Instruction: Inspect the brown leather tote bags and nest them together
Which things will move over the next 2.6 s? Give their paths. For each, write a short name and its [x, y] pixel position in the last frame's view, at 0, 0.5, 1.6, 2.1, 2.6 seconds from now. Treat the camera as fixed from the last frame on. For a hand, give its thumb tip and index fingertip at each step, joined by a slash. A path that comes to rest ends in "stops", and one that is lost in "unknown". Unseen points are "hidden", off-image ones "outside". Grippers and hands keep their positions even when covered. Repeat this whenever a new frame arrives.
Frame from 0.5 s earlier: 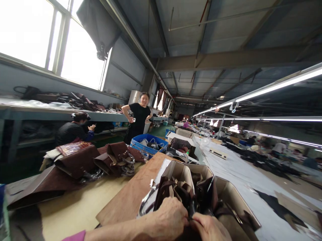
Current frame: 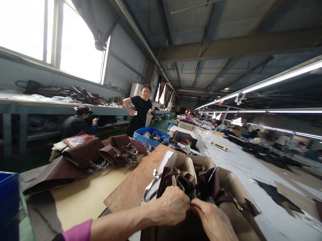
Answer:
brown leather tote bag: [186, 229] [192, 219] [176, 225] [169, 214] [180, 231]
left hand: [177, 211]/[177, 214] [179, 212]/[177, 213] [169, 214]/[163, 215] [161, 213]/[159, 212] [163, 206]/[160, 216]

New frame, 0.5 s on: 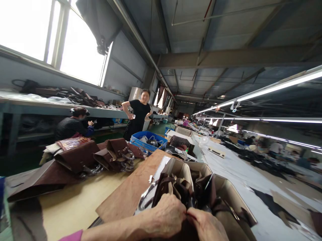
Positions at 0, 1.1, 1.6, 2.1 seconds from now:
brown leather tote bag: [188, 232] [171, 238] [164, 225] outside
left hand: [175, 224]/[174, 225] [165, 226]/[158, 227] [157, 224]/[155, 223] [159, 217]/[155, 228]

